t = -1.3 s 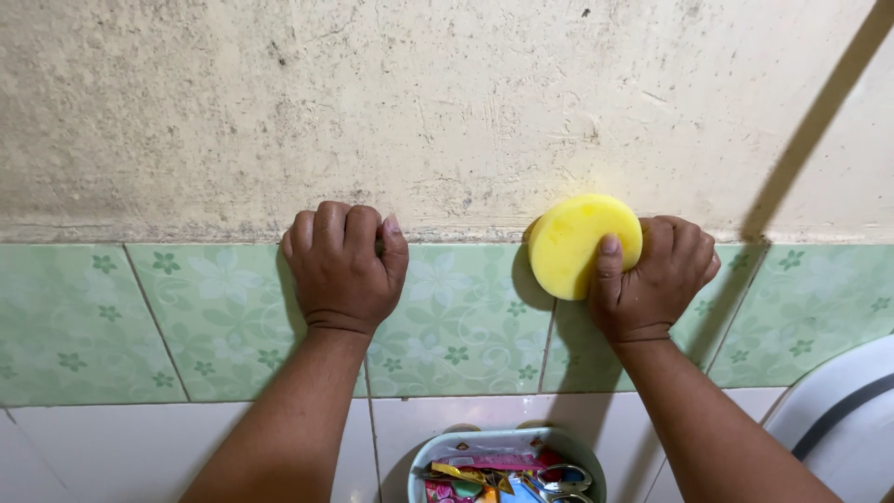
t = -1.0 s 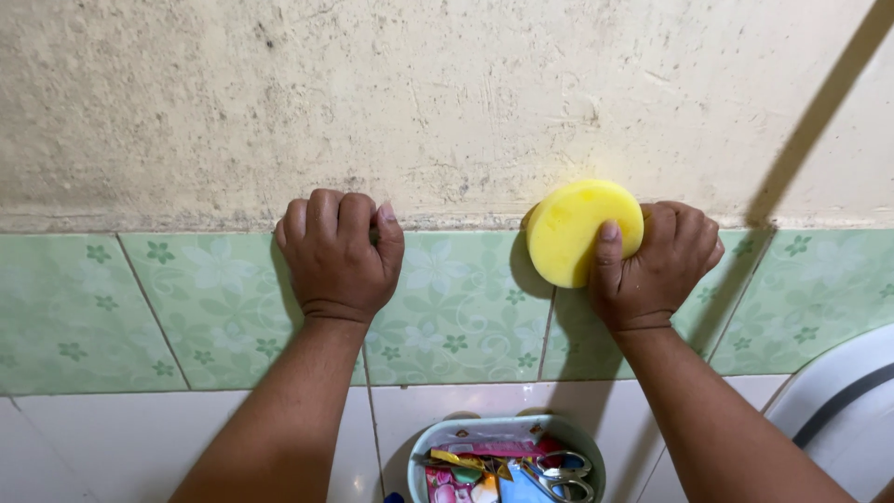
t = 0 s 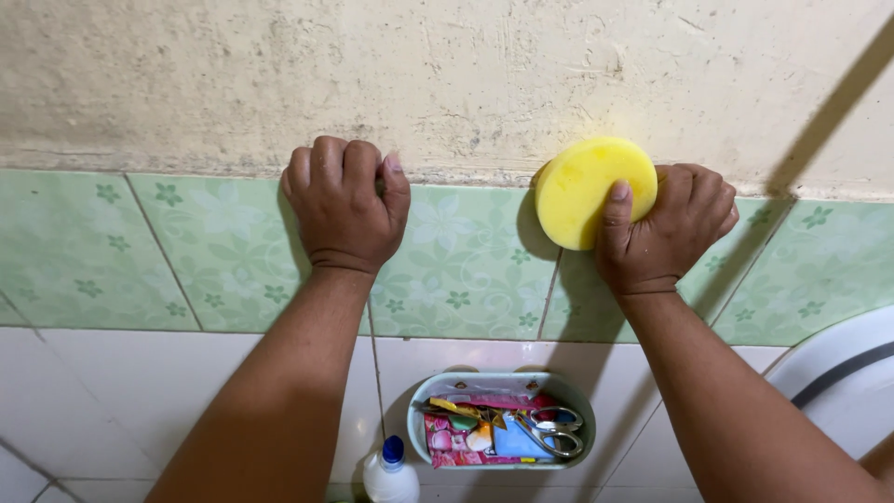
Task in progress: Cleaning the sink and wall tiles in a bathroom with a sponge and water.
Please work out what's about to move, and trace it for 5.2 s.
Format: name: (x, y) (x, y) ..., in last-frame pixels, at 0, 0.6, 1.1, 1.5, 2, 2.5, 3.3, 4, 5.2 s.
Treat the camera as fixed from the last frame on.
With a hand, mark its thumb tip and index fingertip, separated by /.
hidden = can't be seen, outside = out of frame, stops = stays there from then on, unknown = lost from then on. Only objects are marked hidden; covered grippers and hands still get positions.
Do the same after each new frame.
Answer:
round yellow sponge: (595, 193) (596, 321) outside outside outside outside outside outside outside
left hand: (389, 159)/(373, 167) (282, 358)/(288, 349) outside outside outside outside outside outside outside
right hand: (618, 188)/(648, 185) (608, 333)/(642, 318) outside outside outside outside outside outside outside

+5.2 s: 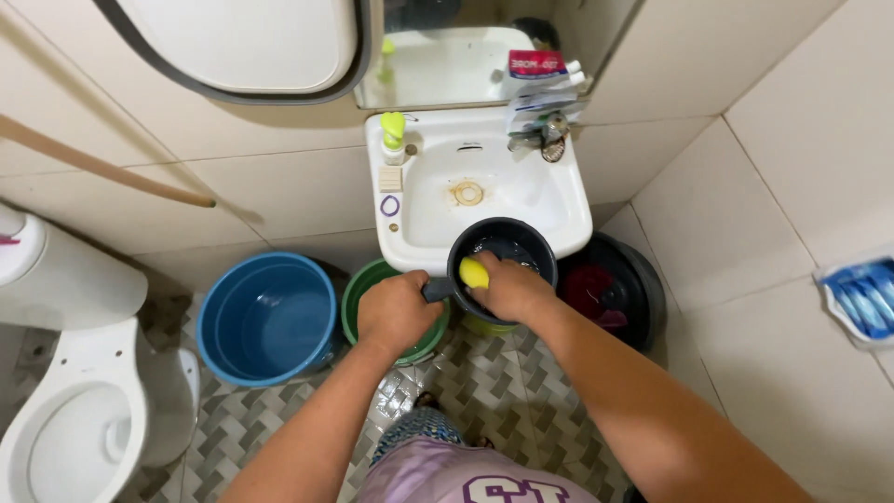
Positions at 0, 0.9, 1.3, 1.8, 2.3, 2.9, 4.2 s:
round yellow sponge: (474, 272) (465, 247) (480, 249) (483, 250) (474, 247) (502, 163) (518, 216)
black water dipper with handle: (501, 268) (484, 222) (503, 225) (513, 216) (510, 221) (482, 236) (455, 252)
left hand: (438, 305)/(427, 296) (453, 279)/(440, 279) (493, 288)/(479, 293) (518, 261)/(479, 263) (506, 270)/(481, 281) (490, 287)/(466, 307) (464, 302)/(443, 324)
right hand: (474, 295)/(478, 252) (479, 261)/(450, 228) (500, 243)/(473, 241) (497, 265)/(465, 241) (485, 253)/(460, 237) (499, 158)/(489, 161) (528, 205)/(516, 212)

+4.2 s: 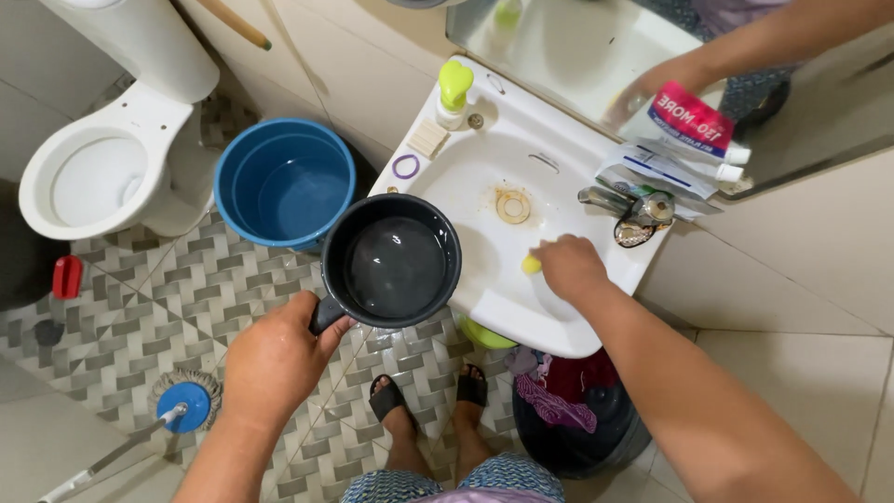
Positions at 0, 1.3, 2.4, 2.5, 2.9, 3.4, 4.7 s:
round yellow sponge: (532, 263) (608, 288) (640, 344) (649, 332) (638, 336) (401, 275) (441, 222)
black water dipper with handle: (391, 261) (383, 255) (382, 253) (382, 253) (383, 257) (388, 276) (342, 264)
left hand: (352, 321)/(313, 326) (348, 316)/(307, 323) (347, 313)/(299, 321) (345, 312)/(299, 319) (342, 310)/(299, 317) (346, 332)/(308, 332) (296, 325)/(256, 325)
right hand: (550, 261)/(534, 257) (617, 316)/(600, 289) (660, 359)/(655, 333) (666, 336)/(669, 317) (663, 329)/(650, 316) (423, 304)/(413, 254) (464, 240)/(444, 214)

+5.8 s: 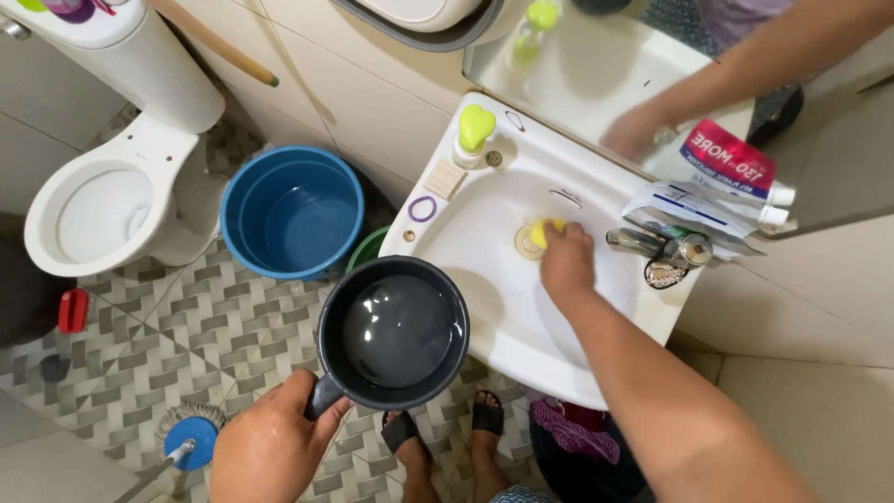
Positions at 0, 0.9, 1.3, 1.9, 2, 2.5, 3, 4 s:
round yellow sponge: (546, 231) (546, 233) (477, 238) (487, 217) (472, 243) (486, 210) (499, 291) (506, 320)
black water dipper with handle: (393, 333) (407, 329) (405, 327) (401, 330) (401, 328) (371, 343) (358, 344) (364, 365)
left hand: (351, 403)/(307, 402) (362, 396)/(322, 392) (360, 395)/(322, 392) (359, 397)/(319, 395) (358, 398)/(320, 395) (335, 416)/(295, 428) (327, 417)/(285, 435) (342, 433)/(306, 455)
right hand: (553, 246)/(545, 225) (553, 237)/(554, 221) (494, 258)/(475, 230) (495, 237)/(482, 210) (489, 266)/(469, 239) (486, 220)/(488, 195) (508, 298)/(489, 286) (517, 338)/(498, 312)

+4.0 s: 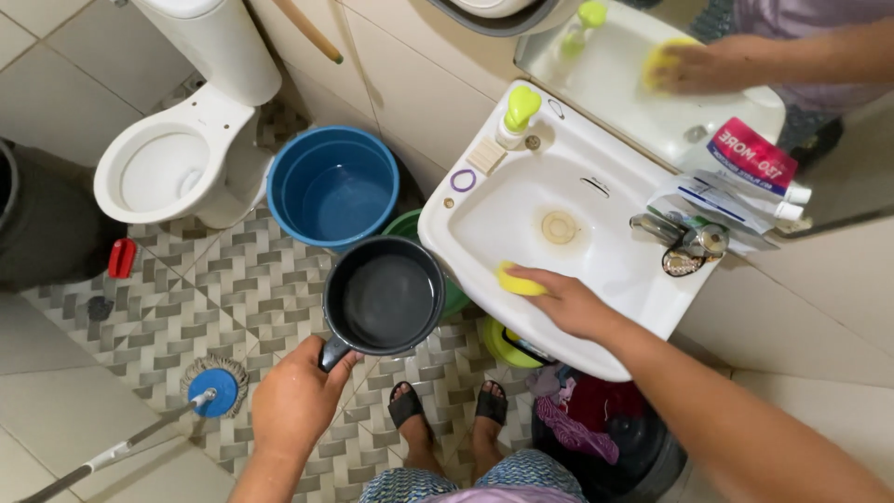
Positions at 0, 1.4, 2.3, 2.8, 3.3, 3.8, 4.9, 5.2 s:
round yellow sponge: (518, 279) (516, 302) (395, 333) (424, 328) (563, 239) (575, 269) (542, 254) (543, 259)
black water dipper with handle: (384, 296) (381, 316) (417, 337) (445, 331) (431, 310) (412, 291) stops
left hand: (359, 351)/(324, 366) (354, 371)/(319, 382) (380, 395)/(346, 397) (402, 386)/(368, 381) (387, 368)/(354, 368) (374, 352)/(336, 364) (377, 345)/(340, 343) (375, 342)/(338, 343)
right hand: (526, 296)/(511, 272) (512, 317)/(505, 299) (420, 348)/(395, 322) (444, 334)/(425, 317) (577, 227)/(568, 204) (557, 286)/(570, 256) (538, 273)/(552, 226) (534, 266)/(549, 217)

